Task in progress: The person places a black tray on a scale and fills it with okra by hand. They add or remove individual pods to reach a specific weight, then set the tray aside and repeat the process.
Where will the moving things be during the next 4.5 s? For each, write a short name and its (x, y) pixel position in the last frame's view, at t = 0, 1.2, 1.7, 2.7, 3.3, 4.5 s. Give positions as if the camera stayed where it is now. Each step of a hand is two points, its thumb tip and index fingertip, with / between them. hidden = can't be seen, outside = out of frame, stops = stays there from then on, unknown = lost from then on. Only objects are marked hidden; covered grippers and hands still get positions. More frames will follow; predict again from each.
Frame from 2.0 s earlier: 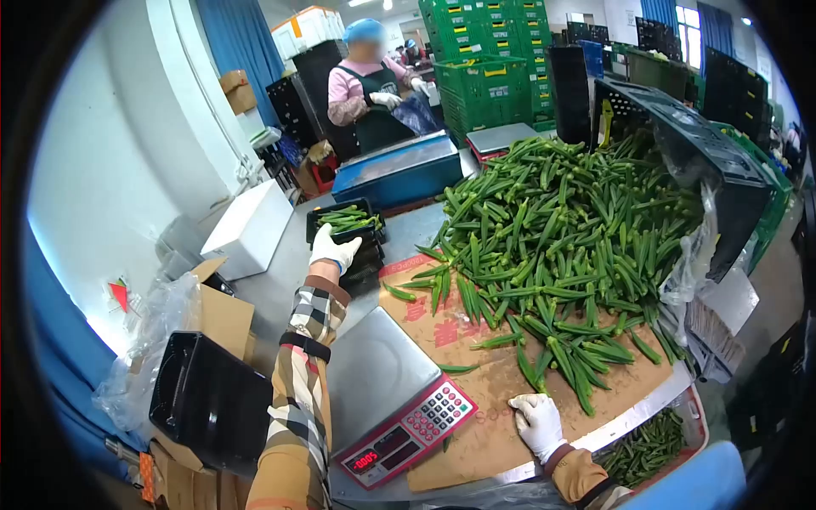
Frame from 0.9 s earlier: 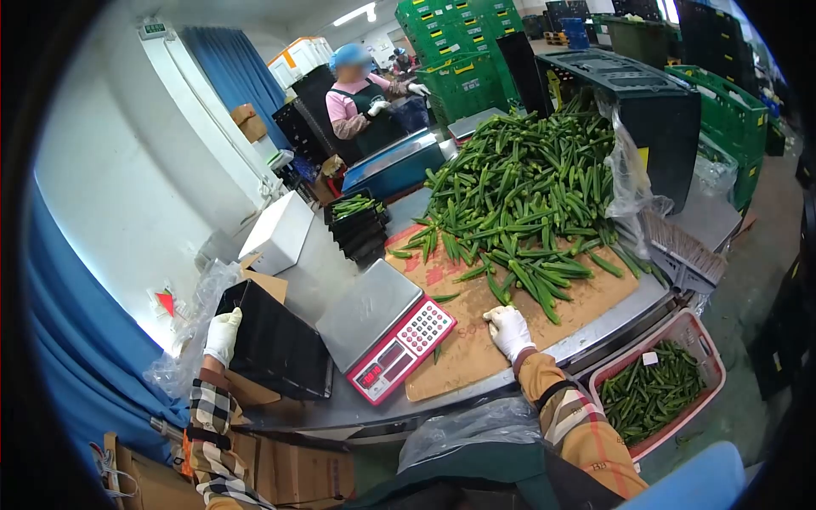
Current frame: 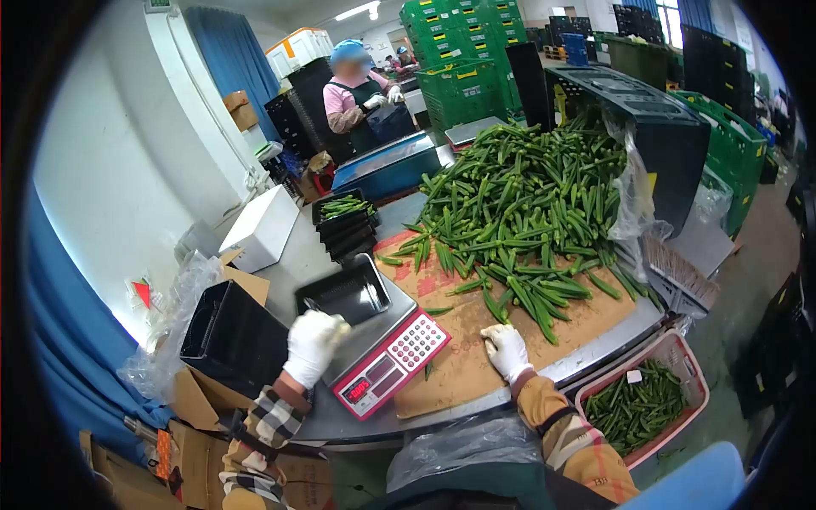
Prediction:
black plastic tray: (342, 293) (347, 326) stops
bunch of okra pods: hidden hidden (552, 306) (541, 302) (546, 307) (533, 300)
left hand: (345, 330)/(341, 325) (505, 316)/(498, 287) (462, 375)/(449, 347) (467, 379)/(461, 357) stops
right hand: (487, 342)/(484, 336) (511, 335)/(508, 302) (555, 327)/(566, 300) (541, 319)/(538, 297) (559, 324)/(559, 308) (544, 316)/(549, 297)

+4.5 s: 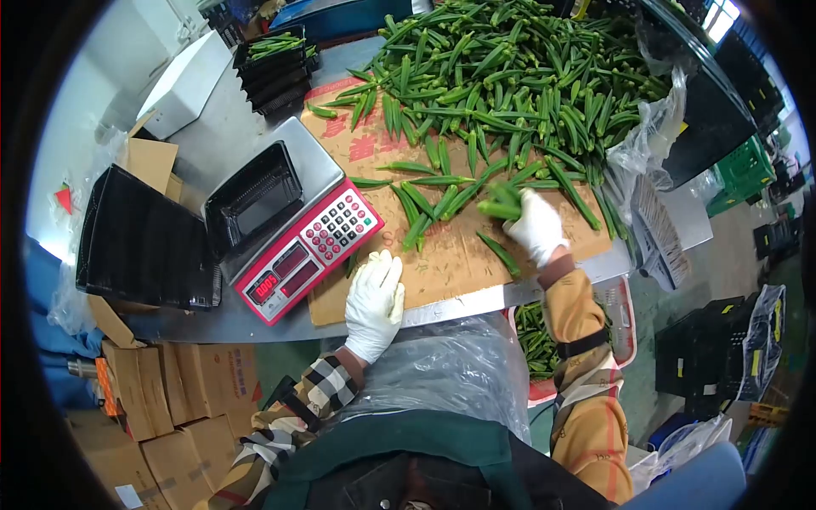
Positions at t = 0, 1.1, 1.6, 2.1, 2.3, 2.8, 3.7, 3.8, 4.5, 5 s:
black plastic tray: (254, 199) (254, 199) (254, 199) (254, 199) (254, 199) (254, 199) (261, 189) (273, 194) (279, 203) (286, 201)
bunch of okra pods: (502, 201) (525, 240) (465, 241) (377, 211) (288, 163) (284, 207) stops
okra pod: (445, 201) (435, 194) (377, 217) (323, 207) hidden hidden hidden hidden hidden hidden
okra pod: hidden (529, 184) (529, 184) (529, 184) (529, 184) (513, 195) (488, 214) (457, 199) (244, 202) hidden
left hand: (399, 288)/(398, 262) (425, 208)/(424, 183) (372, 239)/(401, 217) (312, 236)/(317, 205) (230, 183)/(245, 166) (172, 224)/(180, 205) (217, 232)/(202, 212) (225, 237)/(209, 215) (227, 240)/(215, 216) (229, 240)/(219, 218)
right hand: (508, 222)/(519, 200) (518, 251)/(501, 250) (447, 258)/(431, 246) (339, 228)/(334, 218) (238, 180)/(235, 178) (389, 201)/(386, 194) (498, 233)/(510, 213) (474, 219)/(482, 196) (281, 188)/(269, 178) (336, 151)/(337, 128)

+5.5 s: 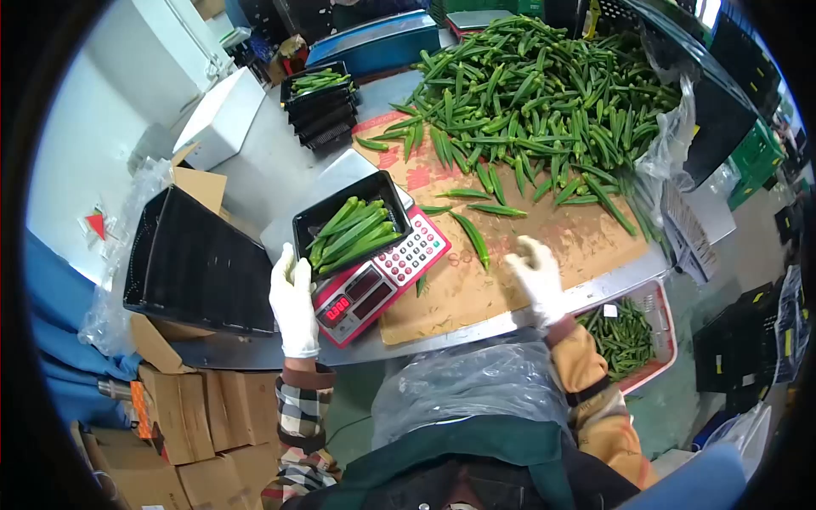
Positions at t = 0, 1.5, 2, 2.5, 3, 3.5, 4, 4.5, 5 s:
black plastic tray: (352, 226) (353, 225) (353, 225) (353, 225) (345, 133) (312, 167) stops
black plastic tray: hidden hidden hidden hidden hidden hidden hidden (146, 231) (103, 227)
bunch of okra pods: (352, 235) (352, 235) (352, 235) (352, 235) (343, 135) (312, 168) stops
okra pod: (472, 237) (349, 200) (348, 210) (348, 210) hidden hidden hidden hidden hidden
left hand: (303, 262)/(291, 246) (316, 225)/(299, 199) (307, 232)/(288, 212) (284, 240)/(286, 239) (309, 155)/(311, 165) (285, 173)/(284, 173) (236, 165)/(205, 128) (148, 229)/(151, 240) (99, 232)/(100, 228)
right hand: (509, 259)/(520, 240) (489, 255)/(487, 244) stops

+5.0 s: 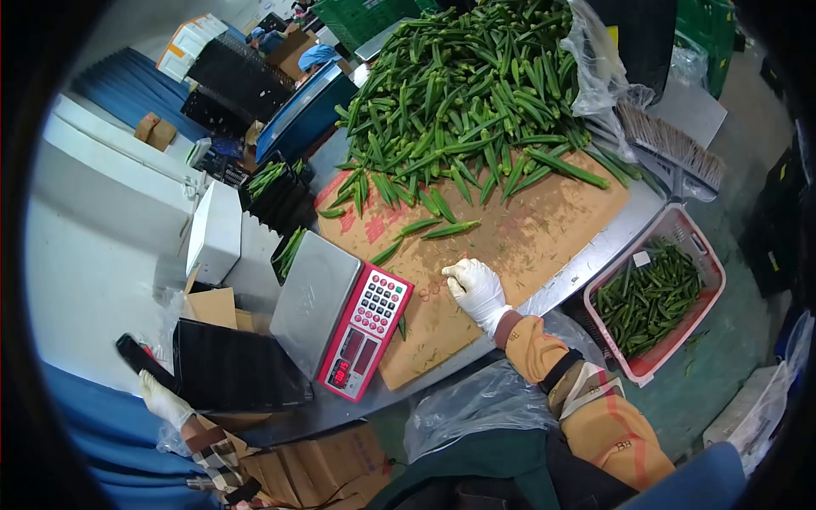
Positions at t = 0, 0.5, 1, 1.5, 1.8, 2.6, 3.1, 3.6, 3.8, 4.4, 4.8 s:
black plastic tray: (147, 363) (310, 294) stops
left hand: (144, 370)/(144, 366) (319, 319)/(313, 304) (468, 125)/(456, 125) (491, 164)/(477, 143) (501, 211)/(490, 182) (465, 344)/(445, 316) (464, 346)/(449, 323) unknown
right hand: (450, 281)/(446, 273) (527, 208)/(526, 190) (560, 180)/(563, 159) (558, 178)/(563, 159) (545, 183)/(555, 159) (526, 268)/(522, 257) (527, 276)/(521, 267) stops

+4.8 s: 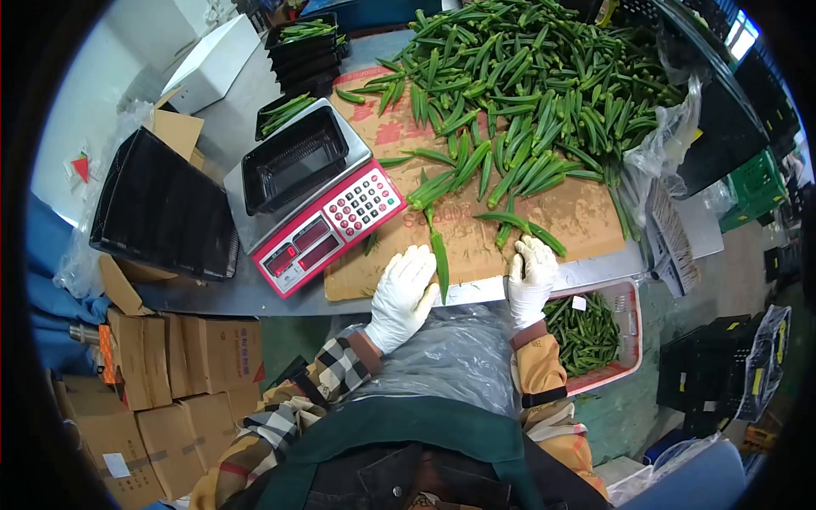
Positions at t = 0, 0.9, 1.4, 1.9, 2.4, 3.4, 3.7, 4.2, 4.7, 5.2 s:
bunch of okra pods: (529, 175) (529, 175) (529, 175) (529, 175) (530, 165) (492, 203) (451, 222) (287, 152) (292, 160) (292, 160)
okra pod: (440, 261) (440, 261) (456, 274) hidden hidden hidden hidden hidden hidden hidden
okra pod: (546, 238) (546, 238) (539, 234) (576, 213) hidden hidden hidden hidden hidden hidden
okra pod: hidden hidden hidden hidden hidden hidden (511, 181) (511, 181) (510, 183) (494, 159)
left hand: (433, 288)/(433, 258) (569, 224)/(564, 161) (450, 259)/(454, 257) (518, 229)/(518, 202) (482, 157)/(477, 150) (497, 191)/(509, 187) (462, 219)/(473, 212) (284, 123)/(293, 127) (367, 275)/(369, 255) (397, 282)/(399, 261)
right hand: (519, 257)/(520, 245) (518, 258)/(523, 247) (544, 247)/(555, 227) (574, 229)/(577, 222) (526, 172)/(571, 160) (519, 216)/(520, 187) (474, 236)/(479, 207) (282, 141)/(298, 124) (491, 209)/(523, 186) (491, 179)/(506, 169)

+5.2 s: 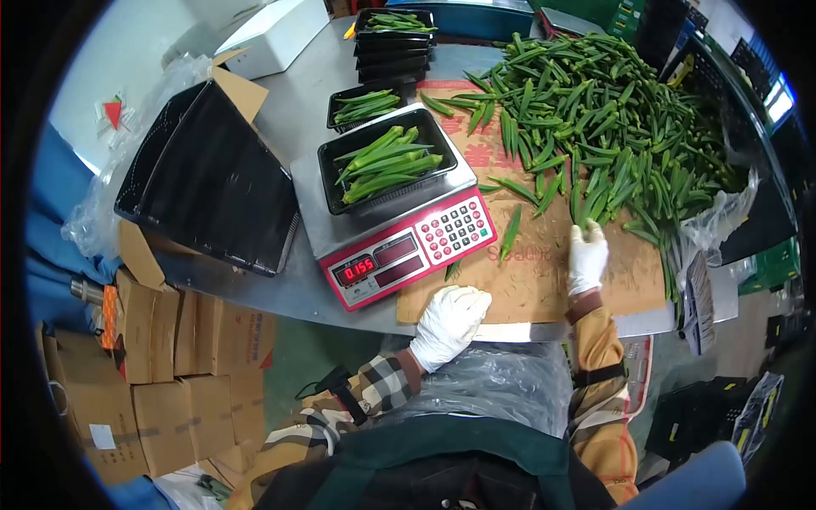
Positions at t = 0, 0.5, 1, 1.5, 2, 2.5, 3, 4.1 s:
black plastic tray: (386, 159) (386, 159) (386, 159) (386, 159) (386, 159) (396, 100) (361, 93) (358, 95)
bunch of okra pods: (385, 163) (385, 163) (385, 163) (385, 163) (385, 163) (396, 100) (363, 93) (364, 95)
okra pod: (578, 208) (511, 216) (495, 120) hidden hidden hidden hidden hidden
okra pod: (510, 233) (500, 220) (476, 128) hidden hidden hidden hidden hidden
left hand: (479, 315)/(488, 295) (475, 319)/(483, 297) (477, 321)/(481, 299) (477, 321)/(482, 299) (305, 189)/(296, 180) (347, 107)/(351, 106) (329, 94)/(309, 99) (129, 110)/(133, 105)
right hand: (573, 228)/(586, 220) (501, 236)/(513, 224) (494, 153)/(499, 121) (512, 224)/(509, 205) (535, 262)/(534, 250) stops

